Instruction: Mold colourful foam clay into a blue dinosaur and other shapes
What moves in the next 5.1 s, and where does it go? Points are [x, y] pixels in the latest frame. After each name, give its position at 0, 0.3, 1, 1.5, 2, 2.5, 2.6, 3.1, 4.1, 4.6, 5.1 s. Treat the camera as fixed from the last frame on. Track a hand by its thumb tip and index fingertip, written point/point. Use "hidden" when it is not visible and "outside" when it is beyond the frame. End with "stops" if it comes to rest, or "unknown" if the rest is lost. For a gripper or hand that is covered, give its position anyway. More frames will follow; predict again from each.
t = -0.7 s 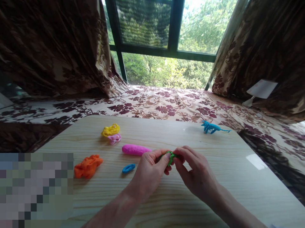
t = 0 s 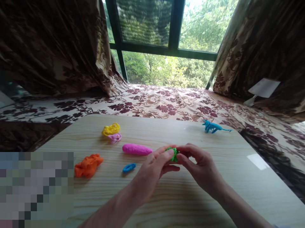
green foam clay lump: [173, 155] [161, 161] [168, 159] [176, 160] [174, 153] [177, 163] [177, 164] [177, 155] [179, 155] [175, 156] [176, 161]
left hand: [173, 151]/[180, 148] [166, 150]/[167, 148] [167, 154]/[170, 148] [175, 156]/[184, 158] [178, 159]/[183, 150] [177, 155]/[179, 164] [178, 155]/[178, 166] [173, 152]/[176, 153] [175, 154]/[181, 164] [174, 152]/[180, 155] [176, 156]/[181, 162]
right hand: [179, 157]/[175, 152] [183, 156]/[177, 147] [176, 168]/[168, 156] [177, 164]/[172, 159] [177, 161]/[177, 149] [178, 166]/[176, 164] [178, 163]/[178, 163] [176, 164]/[174, 147] [179, 163]/[175, 153] [178, 158]/[176, 148] [177, 161]/[178, 163]

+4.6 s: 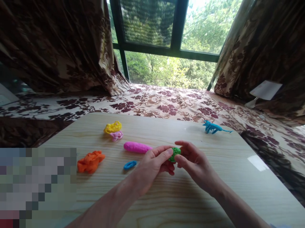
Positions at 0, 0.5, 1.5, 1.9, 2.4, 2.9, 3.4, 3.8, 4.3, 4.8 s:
green foam clay lump: [175, 154] [176, 159] [180, 160] [175, 154] [178, 156] [178, 157] [172, 152] [182, 158] [175, 153] [181, 157]
left hand: [174, 150]/[180, 154] [176, 154]/[181, 160] [178, 164]/[182, 160] [172, 150]/[176, 152] [177, 158]/[178, 160] [176, 161]/[182, 154] [174, 151]/[181, 152] [180, 159]/[188, 155] [173, 150]/[178, 148] [179, 159]/[183, 156]
right hand: [178, 157]/[176, 146] [177, 160]/[178, 161] [178, 157]/[184, 166] [179, 160]/[174, 147] [183, 162]/[179, 162] [180, 155]/[185, 166] [180, 163]/[175, 156] [179, 152]/[178, 159] [179, 161]/[175, 146] [183, 159]/[178, 156]

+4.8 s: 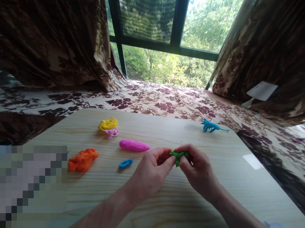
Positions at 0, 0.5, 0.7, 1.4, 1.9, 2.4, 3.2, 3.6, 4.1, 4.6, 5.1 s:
green foam clay lump: [179, 156] [176, 152] [177, 154] [174, 150] [176, 157] [170, 155] [170, 156] [177, 157] [174, 152] [175, 159] [175, 159]
left hand: [177, 158]/[181, 155] [177, 156]/[182, 153] [177, 159]/[183, 160] [170, 148]/[175, 165] [174, 152]/[176, 172] [176, 155]/[178, 163] [170, 147]/[179, 153] [176, 157]/[181, 157] [170, 149]/[174, 156] [175, 157]/[174, 159] [171, 149]/[172, 151]
right hand: [182, 158]/[176, 154] [180, 153]/[173, 147] [179, 153]/[175, 154] [177, 158]/[175, 140] [175, 164]/[172, 157] [174, 163]/[169, 148] [174, 164]/[171, 150] [178, 165]/[172, 157] [176, 160]/[173, 145] [177, 161]/[179, 172] [179, 164]/[171, 149]

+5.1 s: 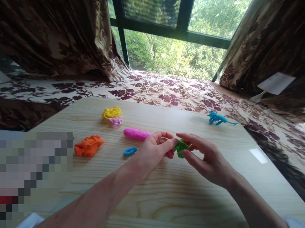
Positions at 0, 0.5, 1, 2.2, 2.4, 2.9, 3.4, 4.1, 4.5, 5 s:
green foam clay lump: [181, 148] [181, 144] [182, 148] [178, 147] [182, 148] [176, 143] [179, 147] [177, 140] [184, 146] [182, 144]
left hand: [177, 139]/[177, 141] [180, 144]/[182, 139] [180, 155]/[182, 162] [182, 148]/[186, 159] [184, 151]/[189, 162] [178, 148]/[179, 155] [181, 150]/[186, 158] [176, 139]/[179, 153] [180, 145]/[175, 162] [183, 149]/[183, 145]
right hand: [184, 154]/[177, 138] [183, 152]/[180, 136] [185, 156]/[179, 150] [182, 155]/[179, 146] [186, 153]/[183, 149] [182, 147]/[180, 142] [184, 155]/[180, 147] [182, 151]/[179, 134] [184, 154]/[181, 144] [185, 140]/[184, 148]

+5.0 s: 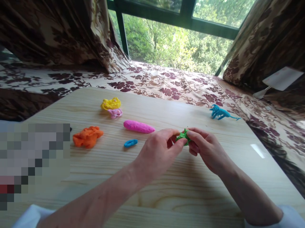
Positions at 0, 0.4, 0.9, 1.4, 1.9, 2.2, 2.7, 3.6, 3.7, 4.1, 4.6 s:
green foam clay lump: [183, 136] [180, 138] [182, 137] [185, 139] [182, 137] [184, 135] [185, 140] [182, 137] [181, 139] [178, 139] [180, 134]
left hand: [185, 142]/[185, 138] [180, 143]/[186, 132] [183, 143]/[190, 143] [181, 143]/[185, 146] [179, 130]/[181, 134] [181, 134]/[183, 134] [183, 141]/[188, 138] [181, 135]/[187, 135] [181, 138]/[186, 137] [181, 139]/[184, 136] [182, 136]/[187, 137]
right hand: [187, 132]/[186, 140] [185, 137]/[180, 132] [185, 145]/[182, 131] [184, 141]/[183, 141] [185, 145]/[182, 130] [184, 145]/[181, 132] [186, 141]/[185, 140] [184, 141]/[180, 135] [183, 143]/[180, 137] [183, 139]/[182, 138] [182, 143]/[182, 130]

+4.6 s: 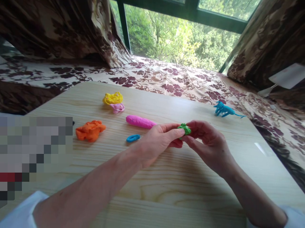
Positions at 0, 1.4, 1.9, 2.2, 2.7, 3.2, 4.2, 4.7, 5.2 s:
green foam clay lump: [184, 130] [186, 133] [187, 138] [188, 135] [184, 127] [185, 131] [184, 129] [180, 124] [174, 126]
left hand: [187, 131]/[191, 133] [186, 131]/[190, 137] [185, 135]/[189, 143] [185, 139]/[189, 144] [181, 129]/[185, 124] [182, 129]/[191, 131] [187, 127]/[191, 129] [184, 124]/[188, 123] [181, 110]/[174, 128]
right hand: [186, 139]/[186, 126] [188, 142]/[184, 125] [190, 145]/[182, 134] [190, 141]/[187, 138] [189, 135]/[187, 124] [188, 141]/[183, 122] [185, 140]/[186, 126] [188, 135]/[187, 119] [201, 124]/[193, 121]

